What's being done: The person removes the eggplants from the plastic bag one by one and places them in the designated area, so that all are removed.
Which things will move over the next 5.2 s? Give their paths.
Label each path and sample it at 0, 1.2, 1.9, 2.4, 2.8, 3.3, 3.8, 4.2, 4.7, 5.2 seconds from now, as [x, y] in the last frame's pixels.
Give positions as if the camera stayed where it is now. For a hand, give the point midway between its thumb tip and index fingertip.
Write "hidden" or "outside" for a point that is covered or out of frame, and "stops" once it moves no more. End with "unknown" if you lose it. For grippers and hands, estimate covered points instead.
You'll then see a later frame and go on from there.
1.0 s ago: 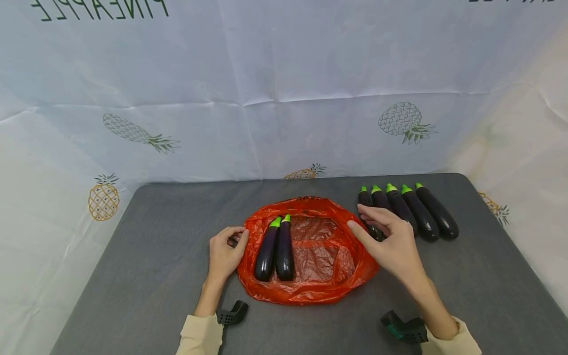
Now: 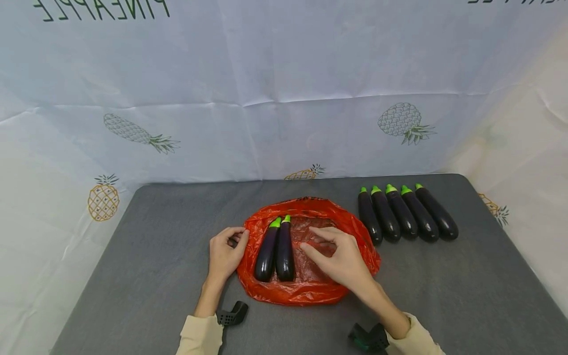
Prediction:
dark purple eggplant with green stem: [285, 250] [285, 250] [286, 249] [288, 245] [291, 242] [299, 241] [314, 244] [325, 245] [343, 249] [362, 254]
right hand: [305, 240] [283, 249] [285, 249] [288, 245] [292, 242] [300, 242] [315, 244] [327, 247] [346, 250] [366, 256]

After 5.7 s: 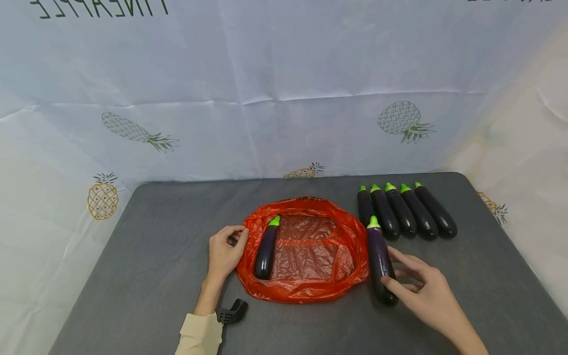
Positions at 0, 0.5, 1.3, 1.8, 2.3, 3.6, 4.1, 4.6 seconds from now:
dark purple eggplant with green stem: [381, 262] [394, 275] stops
right hand: [384, 265] [400, 280] [401, 280] [402, 278] [403, 272] [377, 253] [367, 248] [344, 245]

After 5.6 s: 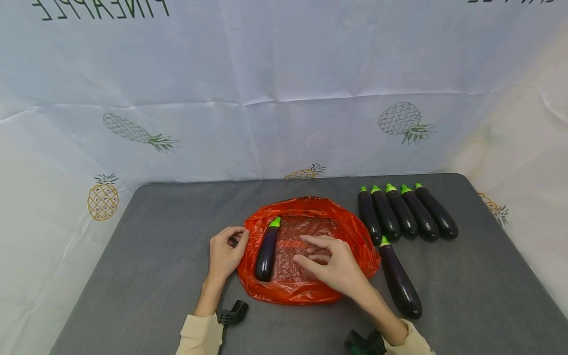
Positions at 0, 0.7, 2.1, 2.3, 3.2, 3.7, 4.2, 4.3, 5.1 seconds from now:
dark purple eggplant with green stem: [267, 250] [267, 250] [270, 251] [270, 251] [274, 246] [283, 241] [290, 241] [292, 242] [310, 244]
right hand: [297, 251] [275, 248] [270, 246] [270, 246] [275, 241] [283, 237] [290, 239] [292, 240] [310, 243]

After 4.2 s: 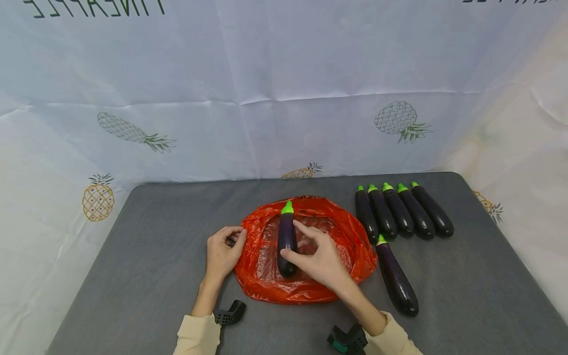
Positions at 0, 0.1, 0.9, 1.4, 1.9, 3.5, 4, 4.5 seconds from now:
dark purple eggplant with green stem: [288, 241] [289, 241] [307, 243] [327, 244] [347, 245] [426, 275] [423, 279] [417, 275]
right hand: [287, 238] [289, 239] [307, 242] [327, 244] [349, 245] [428, 273] [426, 276] [420, 274]

